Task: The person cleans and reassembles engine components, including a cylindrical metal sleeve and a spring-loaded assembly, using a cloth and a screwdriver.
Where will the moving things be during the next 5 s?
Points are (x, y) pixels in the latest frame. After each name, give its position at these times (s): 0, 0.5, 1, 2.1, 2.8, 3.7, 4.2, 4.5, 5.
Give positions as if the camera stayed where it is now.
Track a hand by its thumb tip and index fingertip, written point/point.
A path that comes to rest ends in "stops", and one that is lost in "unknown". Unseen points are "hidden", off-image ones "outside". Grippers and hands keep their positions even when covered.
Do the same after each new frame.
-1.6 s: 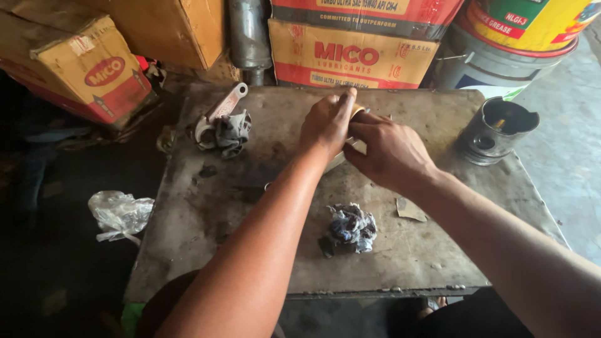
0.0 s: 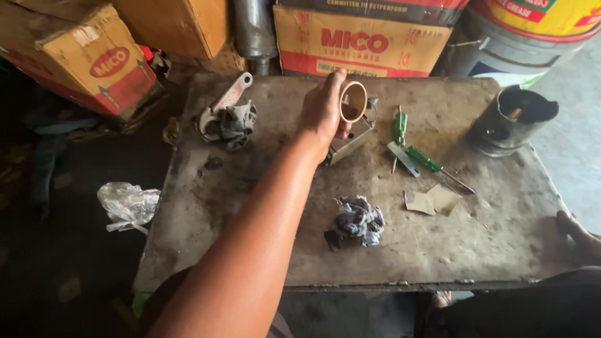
brass cylindrical sleeve: (352, 102) (351, 103) (350, 101) (352, 99) (351, 98) (344, 95) (363, 88) (356, 97) (352, 90)
left hand: (340, 71)/(350, 94) (340, 70)/(349, 91) (339, 68)/(353, 89) (341, 67)/(352, 88) (340, 67)/(352, 94) (329, 63)/(343, 79) (354, 69)/(362, 58) (347, 63)/(353, 102) (339, 60)/(343, 101)
right hand: (575, 210)/(565, 225) (560, 228)/(551, 245) (577, 124)/(568, 123) (350, 131)/(345, 118) (350, 129)/(350, 122) (346, 133)/(336, 110) (368, 99)/(357, 100) (359, 126)/(352, 120) (357, 119)/(353, 106)

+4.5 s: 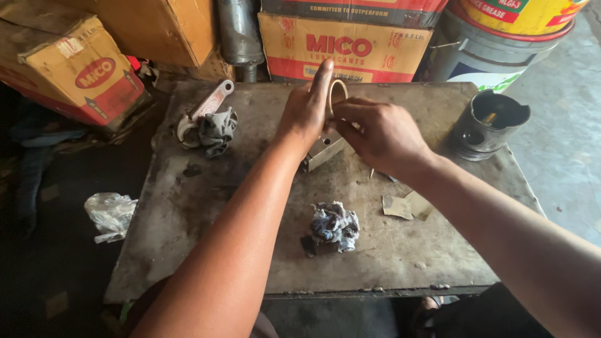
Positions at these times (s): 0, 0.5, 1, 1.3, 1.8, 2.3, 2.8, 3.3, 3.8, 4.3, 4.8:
brass cylindrical sleeve: (336, 98) (331, 91) (338, 92) (336, 95) (333, 97) (336, 103) (328, 97) (328, 101) (327, 107) (313, 121) (330, 109)
left hand: (326, 64)/(335, 103) (317, 62)/(325, 102) (337, 65)/(341, 64) (330, 60)/(329, 97) (330, 68)/(332, 98) (324, 74)/(336, 89) (317, 67)/(329, 83) (318, 72)/(330, 88) (316, 79)/(326, 96) (302, 95)/(314, 108) (323, 84)/(335, 106)
right hand: (339, 126)/(332, 120) (336, 119)/(332, 106) (342, 108)/(335, 98) (340, 120)/(335, 107) (340, 115)/(335, 109) (337, 137)/(334, 126) (328, 124)/(322, 108) (328, 130)/(324, 121) (325, 135)/(319, 122) (314, 151)/(307, 138) (326, 142)/(324, 135)

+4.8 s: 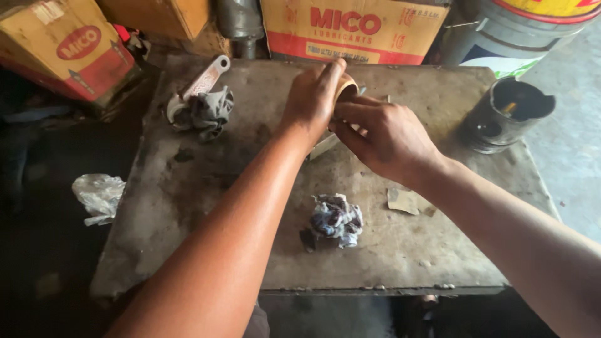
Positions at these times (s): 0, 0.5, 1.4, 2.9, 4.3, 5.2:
brass cylindrical sleeve: (345, 91) (348, 94) (355, 76) (357, 83) (361, 113) (316, 129)
crumpled clear plastic bag: (98, 197) (98, 197) (98, 197) (98, 197) (98, 197) (287, 299)
left hand: (338, 62)/(350, 89) (342, 56)/(345, 88) (351, 44)/(361, 72) (367, 62)/(369, 52) (180, 292)/(173, 277) (270, 303)/(271, 270)
right hand: (338, 129)/(336, 121) (347, 125)/(340, 114) (359, 98)/(348, 93) (360, 93)/(349, 86) (377, 137)/(370, 131) (332, 147)/(328, 143)

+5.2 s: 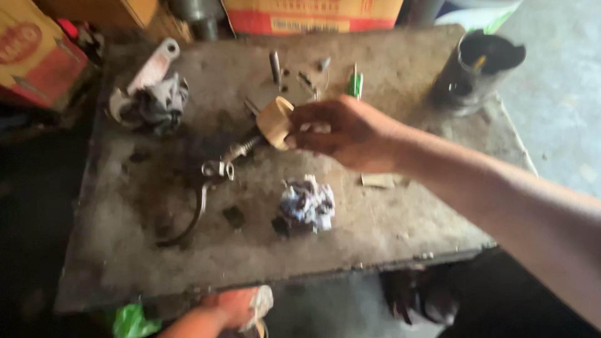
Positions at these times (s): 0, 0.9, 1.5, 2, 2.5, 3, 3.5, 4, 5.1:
brass cylindrical sleeve: (276, 122) (300, 121) (301, 128) (304, 107) (299, 85) (302, 90) (304, 91) (295, 107) (292, 88)
crumpled clear plastic bag: (259, 305) (270, 297) (257, 304) (244, 311) stops
left hand: (260, 305)/(260, 271) (263, 299)/(257, 287) (265, 295)/(254, 295) (287, 145)/(288, 167) (279, 42)/(292, 71) (282, 56)/(309, 85) (291, 61)/(302, 76) (287, 71)/(295, 107) (282, 54)/(289, 83)
right hand: (294, 139)/(292, 136) (313, 140)/(307, 135) (312, 144)/(310, 144) (315, 123)/(308, 120) (307, 107)/(300, 103) (306, 114)/(302, 115) (299, 117)/(287, 113) (303, 136)/(293, 121) (290, 120)/(282, 100)

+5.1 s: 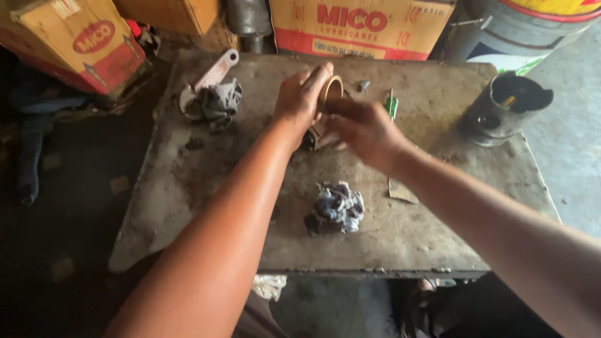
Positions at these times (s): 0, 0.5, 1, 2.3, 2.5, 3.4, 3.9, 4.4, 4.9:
brass cylindrical sleeve: (330, 95) (332, 93) (337, 93) (339, 103) (332, 98) (343, 95) (347, 91) (337, 75) (336, 74)
left hand: (324, 65)/(326, 90) (331, 58)/(334, 88) (329, 60)/(339, 79) (332, 72)/(342, 86) (324, 69)/(333, 91) (341, 74)/(347, 86) (344, 59)/(348, 96) (333, 40)/(341, 72) (321, 40)/(342, 55)
right hand: (326, 122)/(319, 105) (332, 120)/(327, 112) (327, 123)/(320, 112) (323, 141)/(321, 120) (339, 117)/(326, 105) (338, 123)/(336, 117) (350, 118)/(348, 107) (344, 103)/(336, 94) (336, 109)/(335, 89)

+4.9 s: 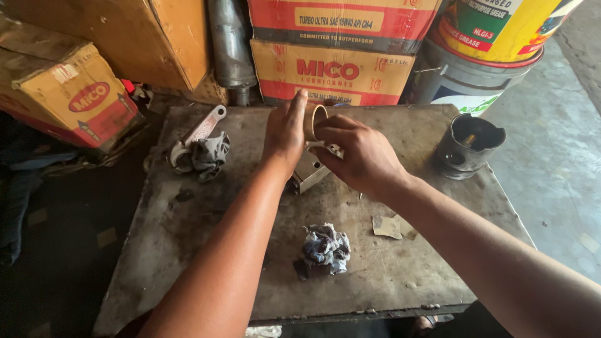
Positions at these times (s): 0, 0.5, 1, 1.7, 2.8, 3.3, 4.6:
brass cylindrical sleeve: (316, 122) (316, 126) (316, 126) (324, 121) stops
left hand: (300, 93)/(320, 103) (297, 98)/(316, 109) (303, 102)/(314, 116) (315, 92)/(327, 124) (324, 108)/(327, 95) (327, 102)/(330, 90) (328, 97)/(333, 105)
right hand: (316, 153)/(315, 136) (320, 158)/(311, 138) (317, 164)/(312, 146) (330, 146)/(321, 134) (328, 151)/(320, 139) (334, 134)/(323, 130) (331, 138)/(322, 132)

